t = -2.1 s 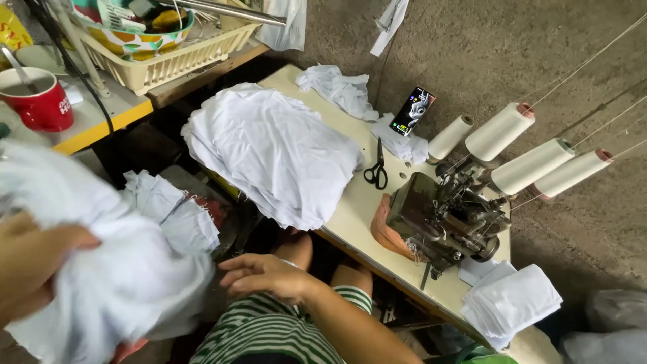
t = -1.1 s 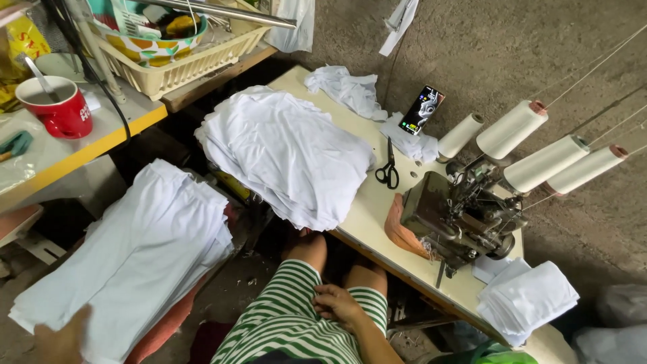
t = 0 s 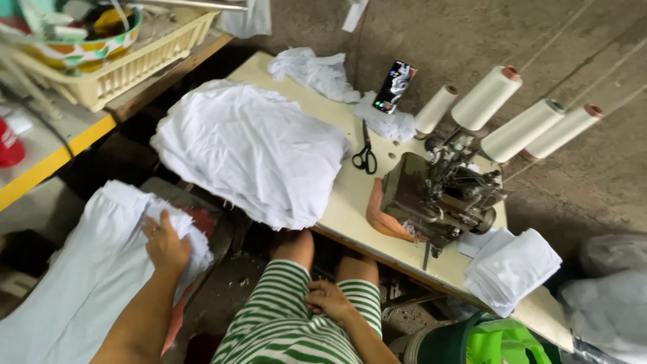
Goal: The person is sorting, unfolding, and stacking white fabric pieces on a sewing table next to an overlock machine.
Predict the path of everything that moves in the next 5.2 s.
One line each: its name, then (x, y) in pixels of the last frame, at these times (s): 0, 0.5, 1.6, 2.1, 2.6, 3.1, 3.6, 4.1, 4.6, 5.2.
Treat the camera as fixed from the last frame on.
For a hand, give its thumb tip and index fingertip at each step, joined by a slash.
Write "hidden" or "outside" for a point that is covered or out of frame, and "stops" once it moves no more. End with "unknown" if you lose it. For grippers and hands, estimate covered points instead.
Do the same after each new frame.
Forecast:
large stack of white garments: (253, 155) (253, 155) (253, 155) (280, 157) (302, 144) (332, 118) stops
white fabric trousers: (255, 150) (255, 150) (255, 150) (277, 162) (277, 158) (271, 150) (277, 148) (277, 147) (278, 147) (285, 150)
left hand: (186, 236)/(162, 210) (210, 260)/(186, 222) (249, 125)/(233, 128) (245, 146)/(204, 139) (344, 226)/(358, 206) (336, 196)/(335, 197) (347, 199)/(351, 192) (352, 199)/(354, 200) (341, 186)/(342, 191) (342, 185)/(342, 190)
right hand: (305, 298)/(305, 288) (305, 297)/(306, 288) (349, 206)/(358, 201) (346, 195)/(357, 189) (356, 211)/(356, 205) (352, 198)/(346, 191) (351, 206)/(350, 211) (353, 201)/(355, 203) (355, 211)/(357, 210) (368, 205)/(370, 203)

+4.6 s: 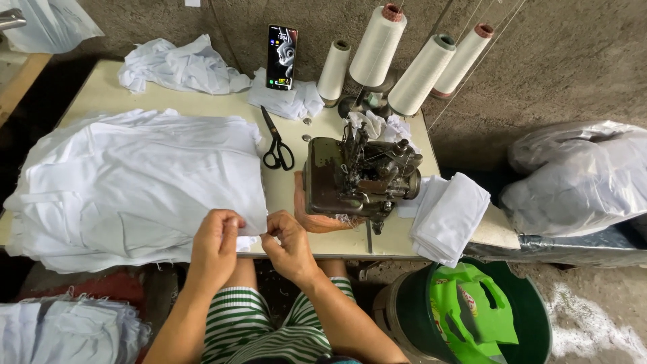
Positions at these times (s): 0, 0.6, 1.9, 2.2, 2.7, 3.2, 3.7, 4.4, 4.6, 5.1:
white fabric trousers: (147, 192) (154, 194) (219, 198) (190, 214) (197, 214) stops
small white fabric cuff: hidden hidden hidden hidden hidden (467, 198) (473, 202) (474, 203) (513, 208) (422, 261)
left hand: (234, 219)/(239, 222) (235, 217)/(239, 220) (232, 45)/(228, 37) (343, 182)/(342, 174) (352, 223)/(353, 195) (363, 220)/(361, 191) (428, 225)/(428, 216) (433, 220)/(430, 212) (425, 222)/(435, 222) (418, 273)/(428, 246)
right hand: (265, 235)/(266, 234) (271, 231)/(271, 230) (308, 261)/(308, 266) (323, 245)/(312, 237) (323, 265)/(317, 259) (430, 229)/(431, 228) (451, 227)/(450, 227) (460, 228)/(457, 225) (538, 233)/(542, 234) (428, 234)/(426, 221)

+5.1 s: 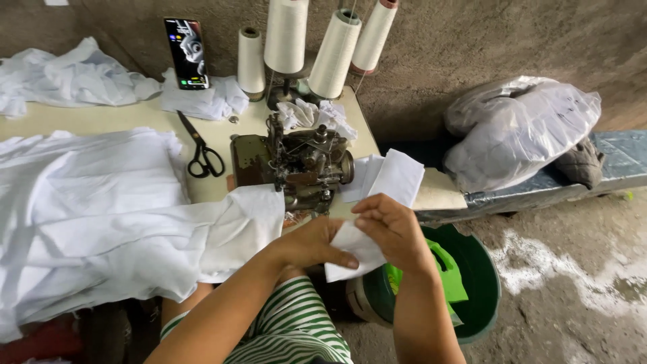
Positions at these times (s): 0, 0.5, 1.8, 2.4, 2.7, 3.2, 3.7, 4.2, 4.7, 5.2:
small white fabric cuff: (354, 251) (286, 250) (271, 235) (278, 242) (276, 242) (275, 243) (281, 244) (275, 225) (273, 223) (272, 218)
left hand: (353, 264)/(362, 232) (288, 227)/(290, 227) (243, 192)/(246, 185) (275, 188)/(269, 177) (271, 186)/(266, 177) (274, 195)/(272, 194) (282, 215)/(285, 190) (278, 220)/(283, 206) (273, 212)/(279, 206) (275, 211)/(280, 206)
right hand: (358, 222)/(354, 208) (289, 267)/(283, 225) (298, 279)/(299, 280) (278, 282)/(298, 292) (277, 287)/(279, 274) (276, 291)/(280, 289) (286, 282)/(286, 273) (295, 221)/(282, 216) (297, 222)/(282, 214) (295, 209)/(284, 201)

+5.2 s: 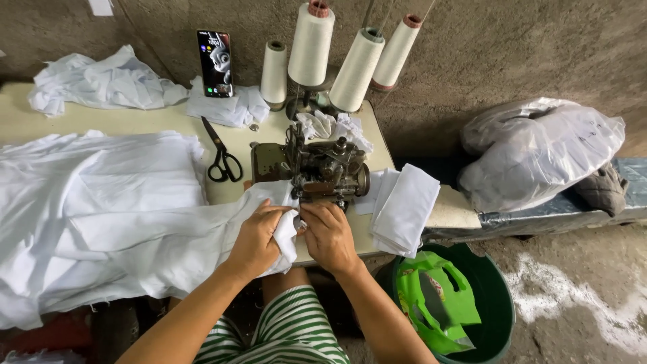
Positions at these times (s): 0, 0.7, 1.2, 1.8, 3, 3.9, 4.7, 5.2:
white fabric trousers: (131, 249) (133, 251) (131, 251) (131, 250) (124, 249) (118, 256) (95, 252) (91, 260)
small white fabric cuff: (287, 229) (289, 225) (287, 201) (279, 188) (264, 171) (247, 234) (241, 281) (233, 265)
left hand: (291, 221)/(296, 217) (293, 229)/(299, 215) (291, 227)/(300, 212) (292, 217)/(298, 208) (292, 211)/(292, 208) (298, 218)/(301, 216) (167, 267)/(168, 269) (178, 276)/(180, 277)
right hand: (309, 221)/(300, 213) (311, 225)/(300, 218) (308, 223)/(299, 218) (311, 228)/(297, 224) (319, 256)/(320, 231) (270, 268)/(271, 272) (235, 282)/(231, 280) (265, 339)/(229, 296)

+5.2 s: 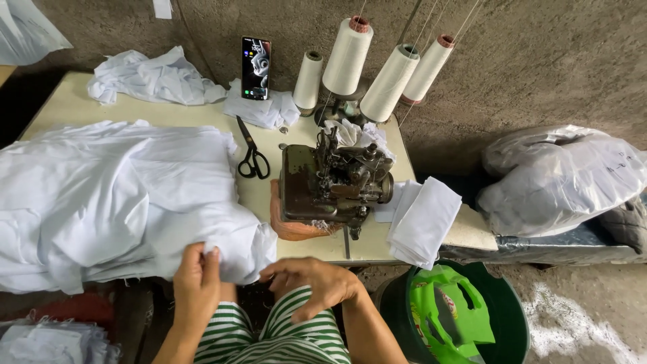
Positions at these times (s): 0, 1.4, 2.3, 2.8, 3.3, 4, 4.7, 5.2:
white fabric trousers: (142, 227) (169, 211) (175, 220) (187, 223) (204, 221) (195, 220) stops
small white fabric cuff: (427, 219) (427, 219) (427, 219) (427, 219) (427, 219) (442, 206) (418, 255) (326, 248)
left hand: (214, 252)/(215, 253) (315, 182)/(298, 184) (318, 199)/(313, 194) (333, 231)/(326, 203) (345, 232)/(336, 202) (417, 232)/(410, 218) (419, 257)/(420, 239) (339, 229)/(327, 257)
right hand: (295, 314)/(262, 273) (311, 242)/(292, 226) (294, 269)/(288, 264) (297, 276)/(291, 272) (379, 245)/(378, 248) (420, 235)/(421, 234) (416, 250)/(425, 240) (334, 261)/(332, 228)

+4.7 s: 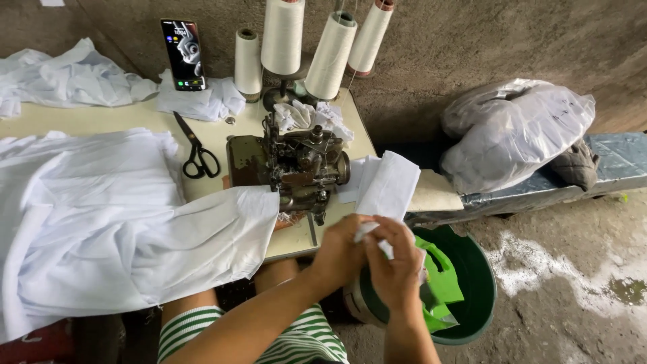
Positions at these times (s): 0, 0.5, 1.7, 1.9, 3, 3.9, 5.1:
white fabric trousers: (113, 253) (113, 253) (113, 253) (113, 253) (113, 253) (96, 255) (89, 257)
small white fabric cuff: (376, 239) (275, 253) (273, 254) (265, 240) (261, 243) (271, 257) (264, 222)
left hand: (377, 241)/(376, 222) (284, 230)/(276, 262) (263, 200)/(256, 211) (260, 202)/(263, 194) (263, 192)/(261, 182) (291, 220)/(278, 190) (267, 219)/(277, 204)
right hand: (372, 235)/(380, 224) (288, 262)/(284, 226) (272, 320)/(289, 314) (270, 293)/(278, 298) (255, 288)/(259, 293) (275, 289)/(273, 269) (282, 224)/(272, 214)

